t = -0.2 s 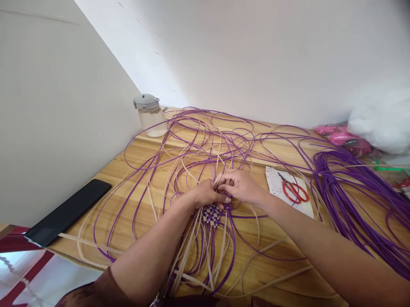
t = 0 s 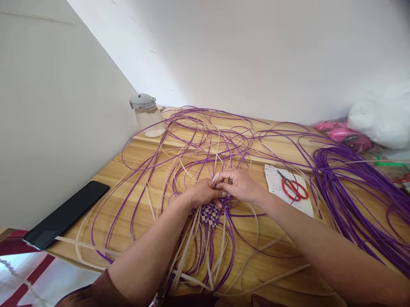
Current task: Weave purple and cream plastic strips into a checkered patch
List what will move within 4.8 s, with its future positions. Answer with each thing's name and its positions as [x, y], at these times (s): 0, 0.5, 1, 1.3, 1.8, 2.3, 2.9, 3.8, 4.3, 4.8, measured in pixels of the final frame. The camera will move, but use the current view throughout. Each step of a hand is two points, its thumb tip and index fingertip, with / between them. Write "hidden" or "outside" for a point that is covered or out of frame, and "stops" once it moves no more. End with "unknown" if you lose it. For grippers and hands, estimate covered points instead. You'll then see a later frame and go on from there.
right hand: [219, 186]/[215, 187] [228, 214]/[234, 217] [238, 203]/[233, 202] [235, 200]/[230, 199] [233, 198]/[230, 199] [232, 198]/[225, 195] [229, 198]/[224, 197] [229, 200]/[229, 202] [233, 204]/[232, 204] [240, 206]/[235, 205]

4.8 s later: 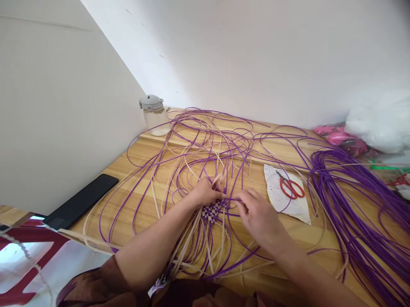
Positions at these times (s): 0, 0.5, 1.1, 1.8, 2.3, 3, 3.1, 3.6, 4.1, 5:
left hand: [226, 196]/[220, 193] [226, 195]/[220, 191] [224, 194]/[219, 190] [224, 196]/[220, 193] [222, 194]/[219, 193] [222, 196]/[219, 193] [223, 196]/[218, 193] [222, 196]/[218, 193] [222, 196]/[219, 193] [222, 186]/[219, 194]
right hand: [239, 200]/[234, 199] [224, 203]/[226, 207] [223, 211]/[223, 215] [223, 205]/[224, 210] [221, 207]/[224, 213] [220, 182]/[227, 186] [221, 169]/[228, 173] [222, 182]/[225, 186] [221, 188]/[224, 192] [219, 193]/[226, 199]

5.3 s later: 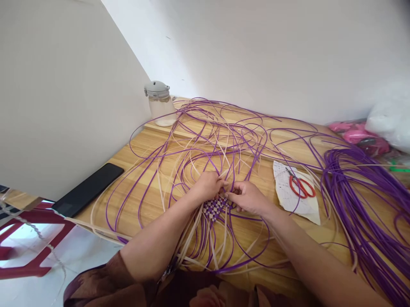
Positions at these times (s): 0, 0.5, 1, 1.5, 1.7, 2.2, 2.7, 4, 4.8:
purple and cream checkered woven patch: [216, 206] [215, 203] [224, 207] [222, 208] [222, 206] [222, 209] [222, 212] [216, 208] [217, 210]
left hand: [226, 182]/[222, 192] [223, 173]/[219, 186] [231, 170]/[239, 178] [239, 178]/[240, 189] [234, 181]/[234, 186] [235, 192]/[234, 197] [239, 195]/[238, 198] [234, 186]/[227, 193] [232, 193]/[227, 198]
right hand: [225, 194]/[229, 197] [227, 190]/[230, 195] [235, 184]/[235, 192] [241, 174]/[239, 179] [239, 181]/[242, 193] [238, 182]/[236, 185] [242, 191]/[241, 194] [230, 192]/[232, 198] [232, 193]/[235, 198]

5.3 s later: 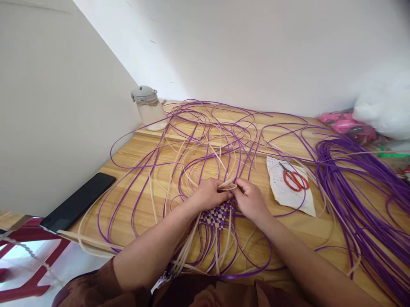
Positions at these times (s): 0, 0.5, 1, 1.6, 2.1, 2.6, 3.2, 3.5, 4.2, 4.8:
purple and cream checkered woven patch: [215, 215] [216, 217] [216, 217] [215, 217] [218, 220] [220, 222] [220, 224] [220, 226] [219, 220] [219, 218]
left hand: [232, 194]/[228, 198] [231, 199]/[232, 200] [235, 197]/[230, 201] [236, 191]/[228, 199] [239, 196]/[230, 203] [242, 198]/[236, 205] [244, 199]/[230, 207] [243, 202]/[230, 209] [237, 191]/[227, 201] [224, 181]/[219, 190]

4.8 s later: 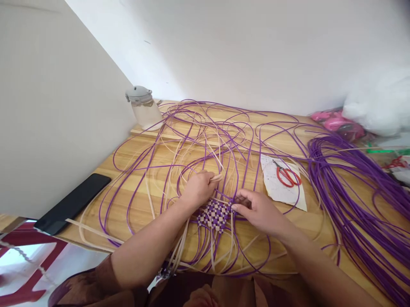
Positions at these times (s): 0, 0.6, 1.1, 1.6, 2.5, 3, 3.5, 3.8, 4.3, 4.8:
purple and cream checkered woven patch: [213, 214] [213, 221] [210, 215] [203, 213] [199, 208] [199, 200] [203, 211] [200, 217] [195, 215] [176, 229]
left hand: [218, 179]/[213, 187] [232, 199]/[230, 204] [208, 174]/[214, 186] [182, 253]/[195, 232] [167, 198]/[172, 203] [198, 254]/[198, 240] [153, 228]/[156, 228] [138, 213]/[143, 219] [135, 211]/[144, 207] [149, 227]/[147, 231]
right hand: [233, 203]/[236, 207] [239, 207]/[245, 214] unknown

